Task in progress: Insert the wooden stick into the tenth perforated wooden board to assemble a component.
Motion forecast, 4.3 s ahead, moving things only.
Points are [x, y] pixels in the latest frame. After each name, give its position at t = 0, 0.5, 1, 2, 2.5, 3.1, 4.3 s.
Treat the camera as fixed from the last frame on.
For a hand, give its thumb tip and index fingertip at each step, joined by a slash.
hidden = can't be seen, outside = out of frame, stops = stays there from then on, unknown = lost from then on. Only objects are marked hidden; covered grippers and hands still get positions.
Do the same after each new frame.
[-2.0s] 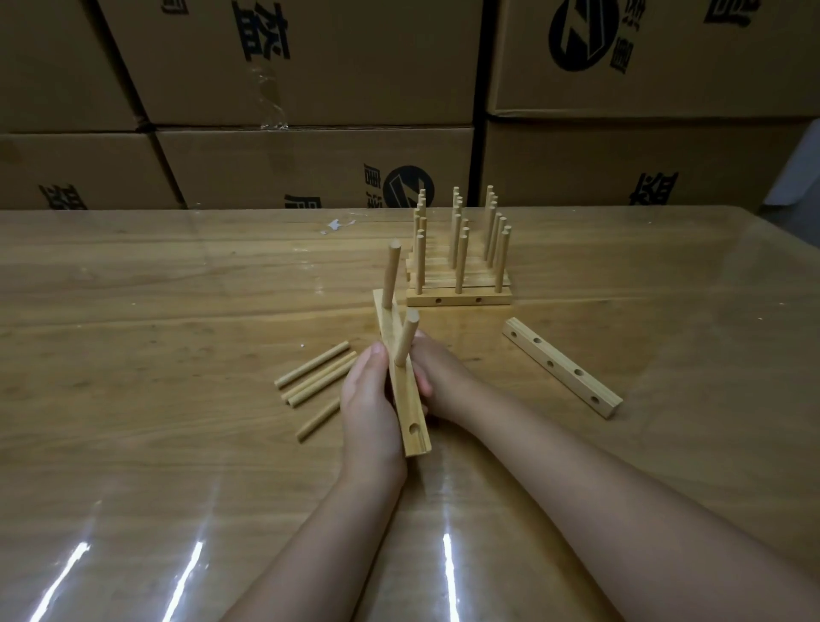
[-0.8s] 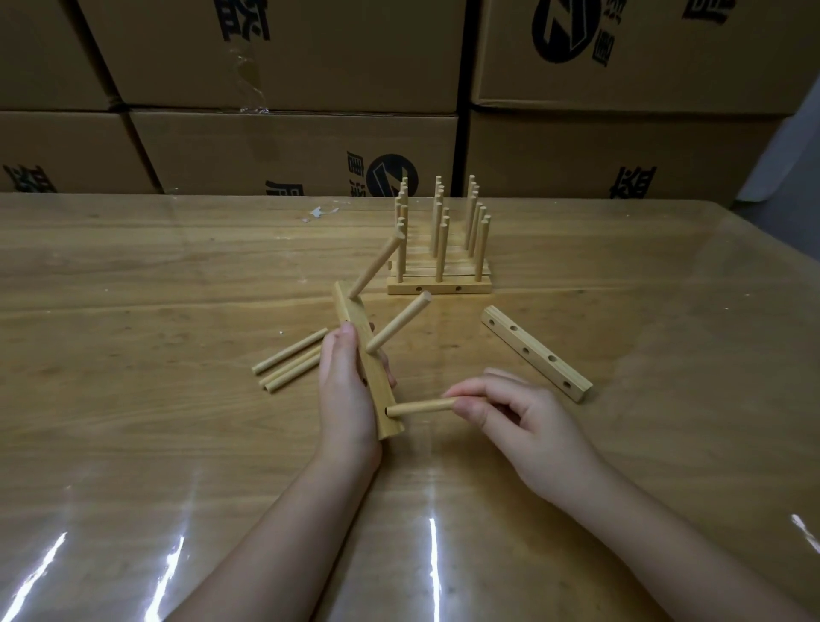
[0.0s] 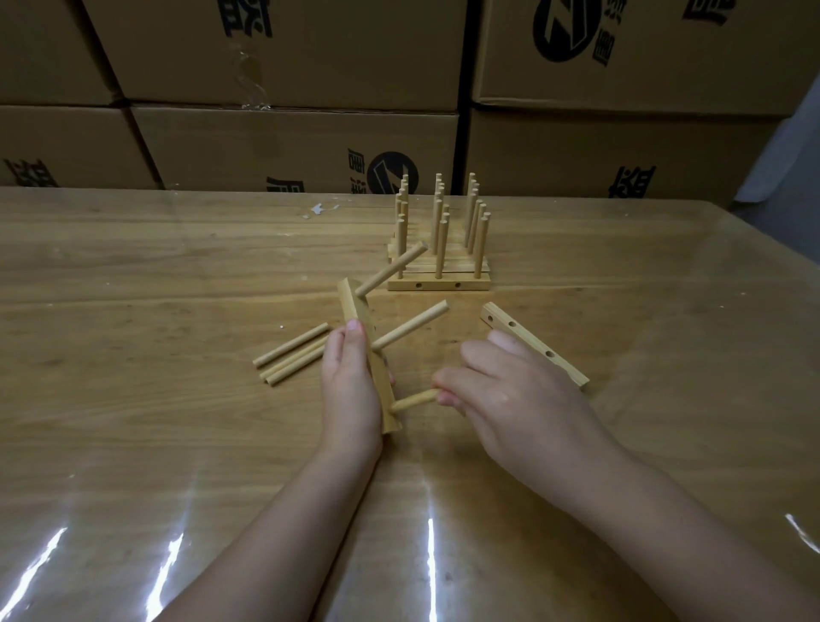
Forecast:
perforated wooden board with pegs: [370, 355] [371, 355] [370, 355] [381, 356] [379, 357] [377, 354] [426, 331]
wooden stick: [429, 396] [430, 395] [432, 401] [418, 406] [412, 409] [423, 402] [490, 295]
left hand: [348, 322]/[373, 342] [355, 320]/[379, 346] [354, 323]/[378, 348] [366, 320]/[394, 337] [364, 321]/[392, 341] [363, 319]/[391, 334] [386, 341]/[348, 312]
right hand: [443, 386]/[450, 396] [439, 391]/[441, 393] [438, 384]/[431, 393] [406, 402]/[415, 386] [403, 403]/[422, 401] [414, 395]/[421, 394] [475, 332]/[476, 315]

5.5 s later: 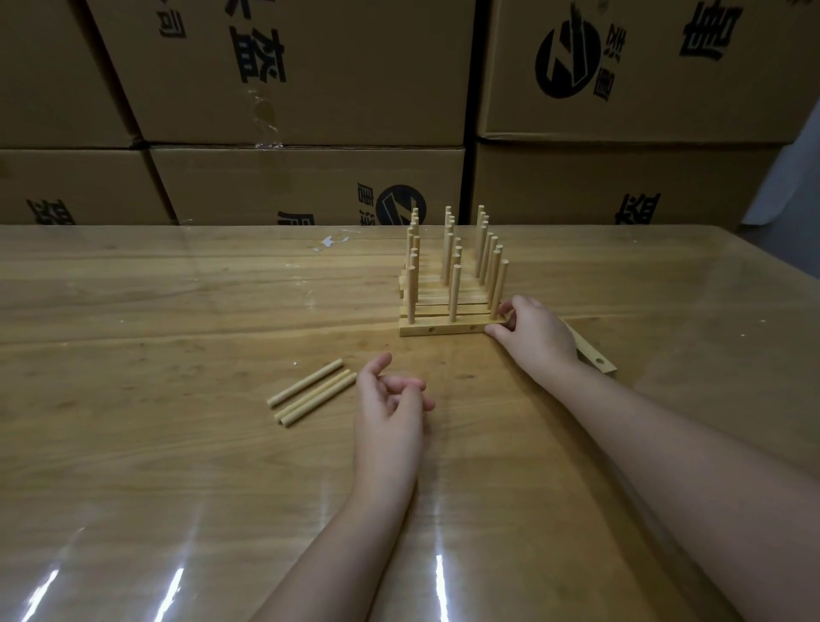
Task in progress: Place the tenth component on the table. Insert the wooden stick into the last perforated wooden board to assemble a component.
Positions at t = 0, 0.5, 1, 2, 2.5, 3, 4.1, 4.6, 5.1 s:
perforated wooden board: [579, 344] [579, 344] [579, 359] [466, 425] [458, 418] [447, 410] [488, 399] [492, 403] [496, 408]
wooden stick: [313, 394] [313, 394] [313, 394] [313, 394] [313, 394] hidden [546, 372] [544, 378] [549, 384]
left hand: [411, 382]/[397, 353] [414, 383]/[420, 366] [418, 385]/[424, 370] [482, 400]/[489, 396] unknown
right hand: [486, 321]/[500, 307] [504, 345]/[500, 324] [584, 376]/[599, 379] [508, 371]/[490, 348] unknown

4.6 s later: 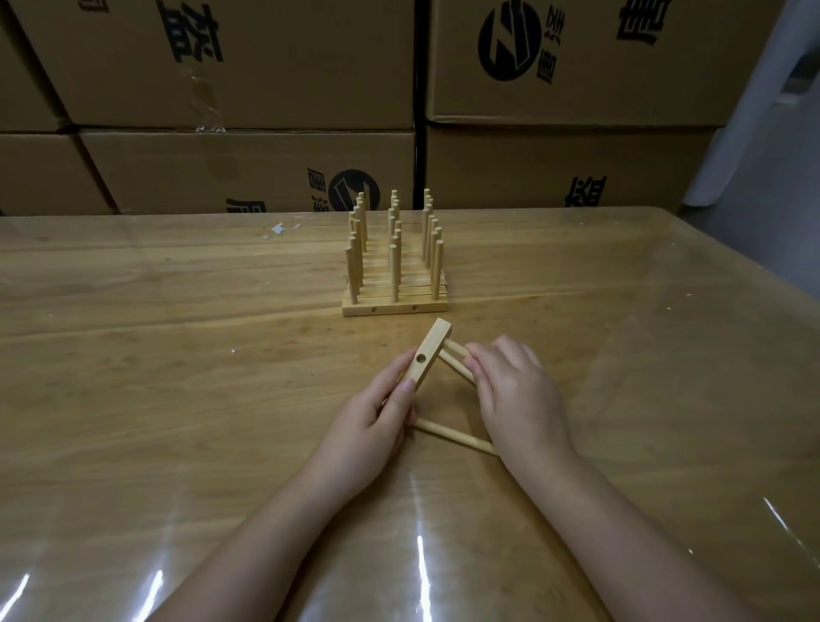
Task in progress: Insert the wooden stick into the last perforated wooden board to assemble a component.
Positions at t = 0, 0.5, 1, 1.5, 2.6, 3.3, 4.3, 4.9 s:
perforated wooden board: [410, 380] [412, 383] [422, 390] [412, 383] [357, 364] [382, 376] [385, 372] [391, 375]
wooden stick: [465, 354] [469, 359] [482, 370] [466, 356] [388, 286] [437, 311] [447, 331] [455, 338]
wooden stick: [455, 436] [455, 436] [455, 436] [455, 436] [445, 423] [433, 377] [428, 384] [434, 394]
left hand: [411, 381]/[427, 346] [418, 389]/[427, 342] [427, 401]/[438, 350] [415, 388]/[428, 344] [345, 346]/[365, 329] [376, 356]/[402, 363] [398, 393]/[409, 352] [399, 402]/[412, 354]
right hand: [472, 361]/[469, 354] [473, 356]/[461, 351] [479, 362]/[465, 385] [470, 351]/[461, 354] [435, 424]/[444, 415] [435, 381]/[434, 369] [436, 390]/[429, 381] [434, 387]/[421, 380]

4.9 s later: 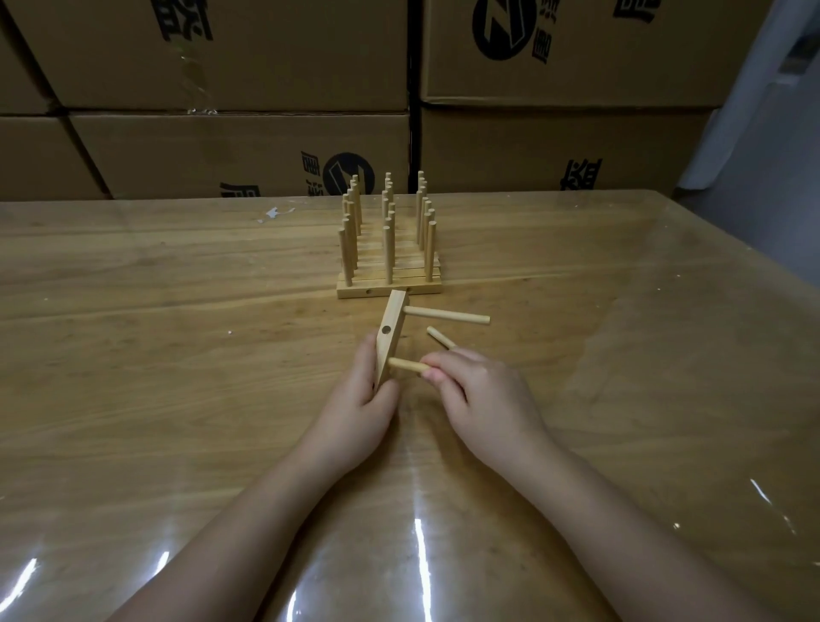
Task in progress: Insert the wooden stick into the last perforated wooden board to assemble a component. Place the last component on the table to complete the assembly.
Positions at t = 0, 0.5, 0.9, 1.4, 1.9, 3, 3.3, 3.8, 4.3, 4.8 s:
perforated wooden board: [384, 353] [389, 355] [384, 349] [340, 337] [335, 338] [341, 340] [342, 341] [339, 334] [371, 340] [404, 367]
wooden stick: [446, 314] [454, 322] [450, 315] [374, 261] [363, 260] [386, 271] [390, 274] [376, 256] [314, 275] [349, 325]
wooden stick: [425, 369] [430, 374] [420, 367] [376, 306] [367, 303] [392, 324] [395, 329] [390, 312] [377, 285] [404, 324]
wooden stick: [446, 341] [446, 341] [446, 341] [448, 348] [372, 380] [377, 389] [383, 396] [392, 373] [430, 291] [456, 322]
left hand: [392, 378]/[405, 332] [399, 379]/[394, 322] [395, 359]/[406, 325] [329, 324]/[356, 326] [324, 318]/[348, 333] [338, 325]/[361, 343] [338, 324]/[359, 345] [333, 319]/[354, 329] [373, 340]/[376, 333] [356, 362]/[339, 344]
right hand: [426, 363]/[414, 357] [428, 365]/[412, 388] [424, 351]/[409, 357] [462, 358]/[476, 349] [412, 379]/[388, 379] [407, 378]/[399, 388] [402, 384]/[392, 388] [410, 362]/[421, 308] [438, 352]/[438, 332] [464, 359]/[465, 342]

